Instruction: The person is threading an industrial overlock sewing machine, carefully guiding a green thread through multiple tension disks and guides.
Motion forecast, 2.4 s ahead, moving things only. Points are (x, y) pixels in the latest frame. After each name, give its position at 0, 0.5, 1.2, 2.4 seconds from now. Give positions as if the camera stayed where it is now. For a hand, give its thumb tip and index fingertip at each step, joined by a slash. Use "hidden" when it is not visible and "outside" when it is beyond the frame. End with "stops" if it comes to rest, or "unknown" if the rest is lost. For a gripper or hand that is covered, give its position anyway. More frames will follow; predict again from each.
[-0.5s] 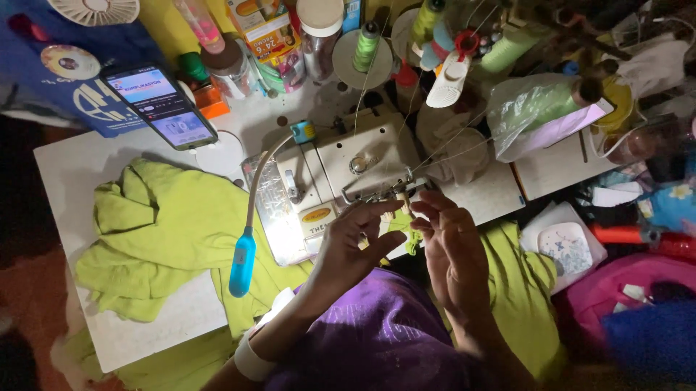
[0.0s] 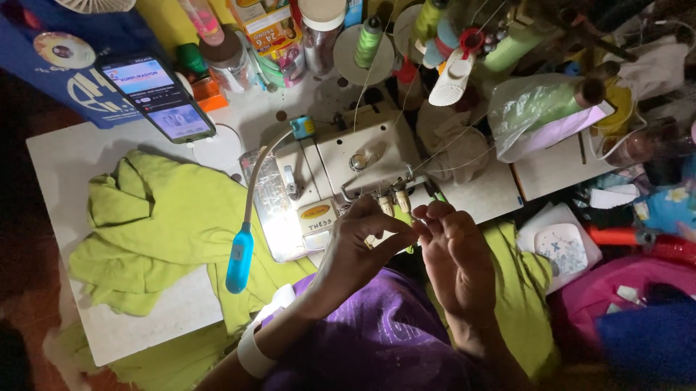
green-handled thread snips: (435, 194) (440, 200) (455, 220) (426, 241)
left hand: (414, 237)/(410, 230) (406, 235)/(402, 230) (406, 221)/(405, 219) (418, 223)/(416, 222)
right hand: (459, 238)/(451, 232) (441, 203)/(451, 193) (463, 234)/(457, 230) (427, 247)/(426, 242)

